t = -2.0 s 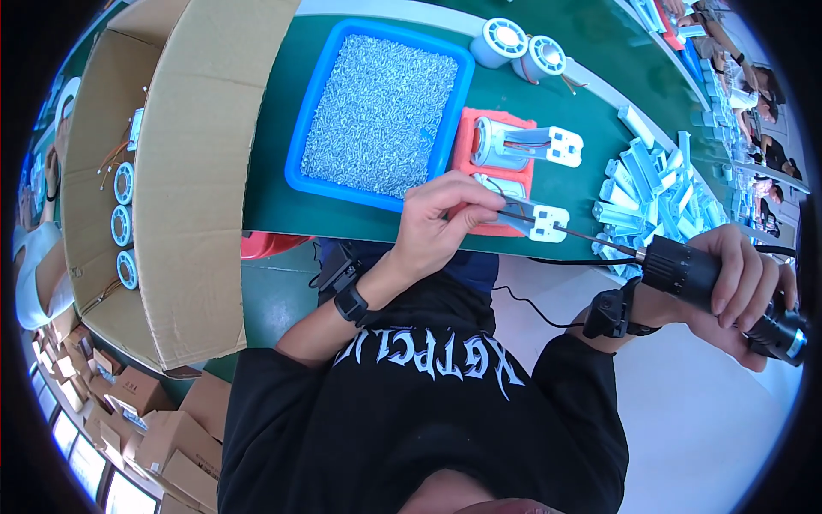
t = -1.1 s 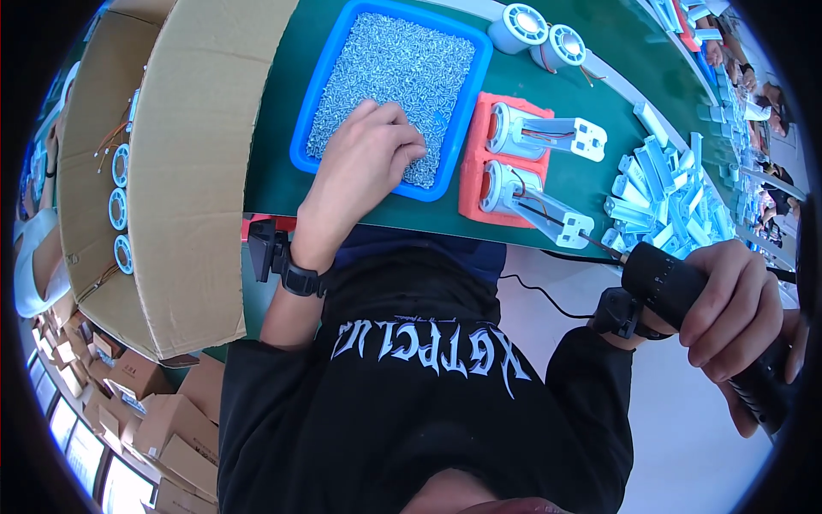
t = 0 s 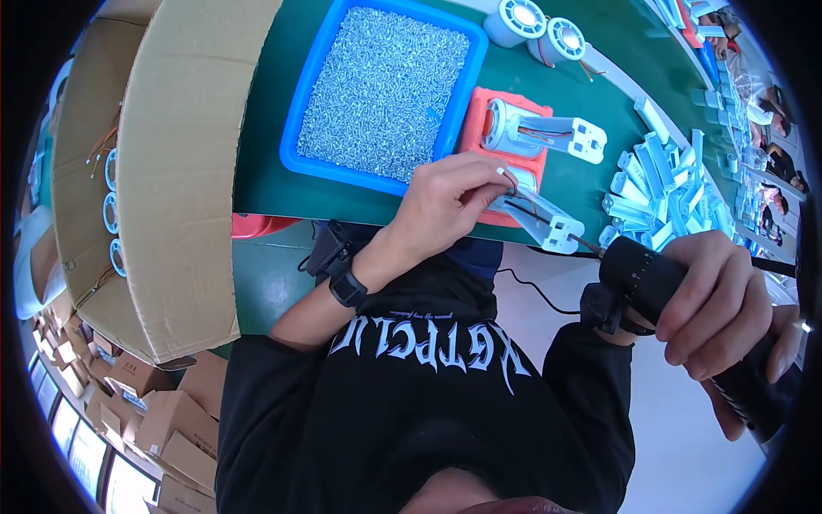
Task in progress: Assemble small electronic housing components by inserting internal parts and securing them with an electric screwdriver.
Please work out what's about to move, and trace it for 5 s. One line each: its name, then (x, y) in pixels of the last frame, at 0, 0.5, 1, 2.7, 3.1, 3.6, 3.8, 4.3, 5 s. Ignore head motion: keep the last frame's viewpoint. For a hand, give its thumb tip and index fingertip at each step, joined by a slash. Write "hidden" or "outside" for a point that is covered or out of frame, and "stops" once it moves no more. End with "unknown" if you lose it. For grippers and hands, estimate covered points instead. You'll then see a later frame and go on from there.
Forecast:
black electric screwdriver: (687, 315) (772, 334) (754, 276) (745, 269) (742, 256) (743, 249) (741, 242) (740, 223) (754, 243)
left hand: (500, 190)/(505, 181) (492, 176)/(510, 171) (513, 144)/(525, 130) (415, 137)/(417, 130) (418, 138)/(418, 135) (457, 129)/(466, 119) (496, 134)/(506, 125) (513, 136)/(523, 124) (508, 126)/(519, 116)

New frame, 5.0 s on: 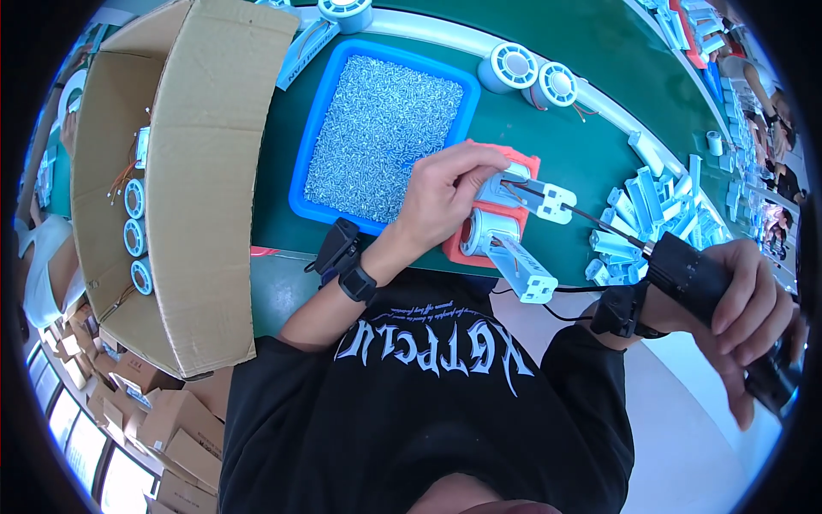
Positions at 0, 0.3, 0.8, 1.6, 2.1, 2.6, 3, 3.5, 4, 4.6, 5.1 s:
black electric screwdriver: (719, 302) (717, 297) (718, 300) (686, 310) (688, 299) (696, 270) (722, 278) (724, 287) (701, 299) (681, 308) (679, 298)
left hand: (496, 174)/(505, 165) (497, 191)/(507, 183) (501, 200)/(515, 196) (411, 182)/(418, 175) (491, 177)/(499, 164) (494, 185)/(499, 170) (495, 186)/(503, 177) (493, 197)/(506, 190) (497, 198)/(506, 160) (500, 207)/(511, 174) (500, 206)/(509, 176)
right hand: (734, 428)/(783, 359) (739, 415)/(785, 342) (737, 415)/(785, 338) (682, 454)/(758, 372) (697, 443)/(764, 355) (718, 408)/(765, 303) (756, 394)/(791, 310) (759, 397)/(788, 320) (716, 426)/(776, 350) (711, 440)/(756, 371) (716, 413)/(748, 358)

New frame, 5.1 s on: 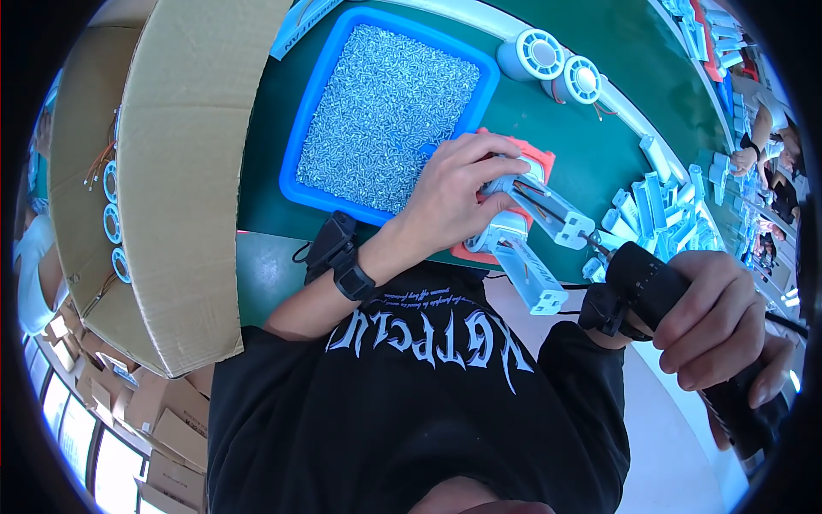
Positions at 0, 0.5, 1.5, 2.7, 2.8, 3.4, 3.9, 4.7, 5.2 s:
black electric screwdriver: (687, 332) (756, 363) (540, 188) (568, 195) (563, 189) (572, 183) (575, 187) (572, 197) (556, 171)
light blue cylindrical fan head with wires: hidden hidden hidden hidden hidden hidden hidden (179, 63) (146, 52)

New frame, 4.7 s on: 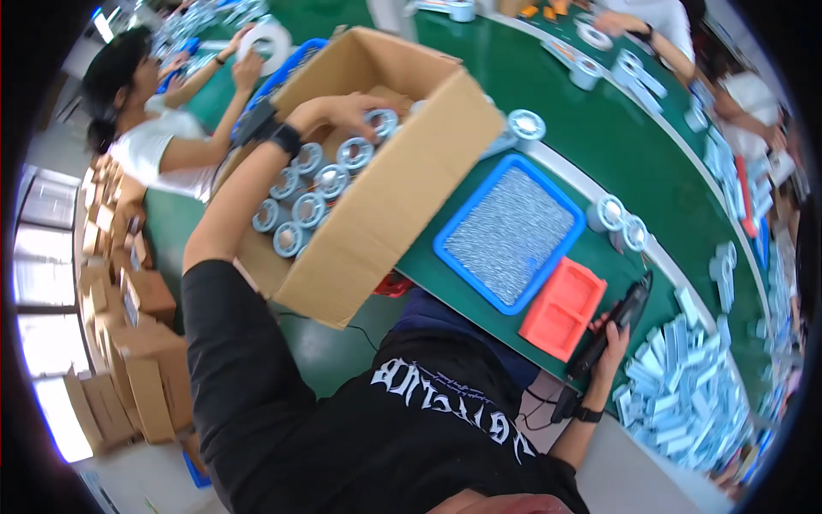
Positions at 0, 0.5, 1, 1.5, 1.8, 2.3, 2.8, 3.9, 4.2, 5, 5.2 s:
black electric screwdriver: (613, 328) (603, 305) (619, 304) stops
light blue cylindrical fan head with wires: (380, 125) (366, 99) (352, 72) (332, 44) outside (544, 383) (609, 362) (569, 285) stops
light blue cylindrical fan head with wires: hidden hidden hidden (321, 80) (189, 42) (339, 152) (562, 350) (560, 322) stops
light blue plastic handle shell: hidden hidden hidden hidden hidden hidden hidden hidden hidden (711, 269) (647, 327)
left hand: (368, 144)/(390, 116) (365, 121)/(371, 89) (354, 87)/(355, 48) (342, 57)/(326, 15) (188, 29)/(156, 5) (528, 390)/(563, 347) (557, 368)/(587, 327) (526, 336)/(554, 320) (524, 319)/(539, 292) (541, 319)/(561, 301) (541, 323)/(561, 306)
right hand: (610, 319)/(614, 301) (605, 300)/(627, 294) (624, 481)/(627, 488) outside outside/(636, 498) (528, 410)/(563, 351) (579, 387)/(625, 346) (566, 309)/(573, 279) (574, 309)/(591, 269) (712, 294)/(725, 266) (646, 324)/(667, 301)

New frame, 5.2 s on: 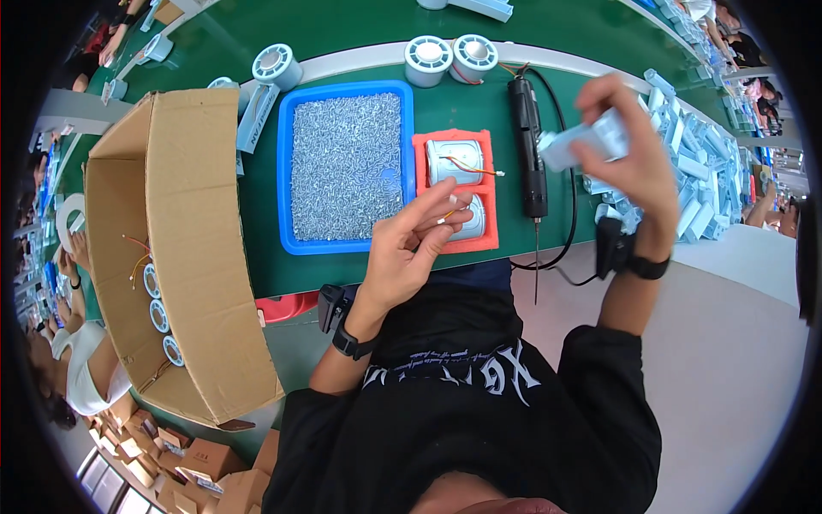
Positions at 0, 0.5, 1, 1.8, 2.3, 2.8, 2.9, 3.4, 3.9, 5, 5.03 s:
light blue cylindrical fan head with wires: (466, 217) (466, 217) (466, 217) (466, 217) (440, 220) (445, 225) (445, 225) (446, 222) (446, 220) (437, 222) (438, 222)
light blue plastic handle shell: (584, 141) (524, 158) (548, 219) (528, 231) (493, 219) (488, 224) (490, 223) (483, 228) (493, 230) (480, 235) (482, 235)
left hand: (455, 226)/(461, 192) (468, 220)/(484, 210) (477, 224)/(482, 214) (459, 227)/(477, 206) (457, 235)/(458, 191) (463, 246)/(458, 200) (461, 244)/(456, 200) (457, 241)/(459, 198) (453, 243)/(459, 199) (462, 244)/(458, 198) (463, 245)/(456, 198)
right hand: (581, 138)/(586, 96) (510, 180)/(519, 147) (517, 261)/(553, 181) (493, 261)/(512, 199) (476, 238)/(474, 200) (481, 240)/(475, 209) (483, 242)/(475, 209) (491, 236)/(478, 207) (494, 237)/(482, 208) (490, 230)/(478, 207) (488, 228)/(475, 205)

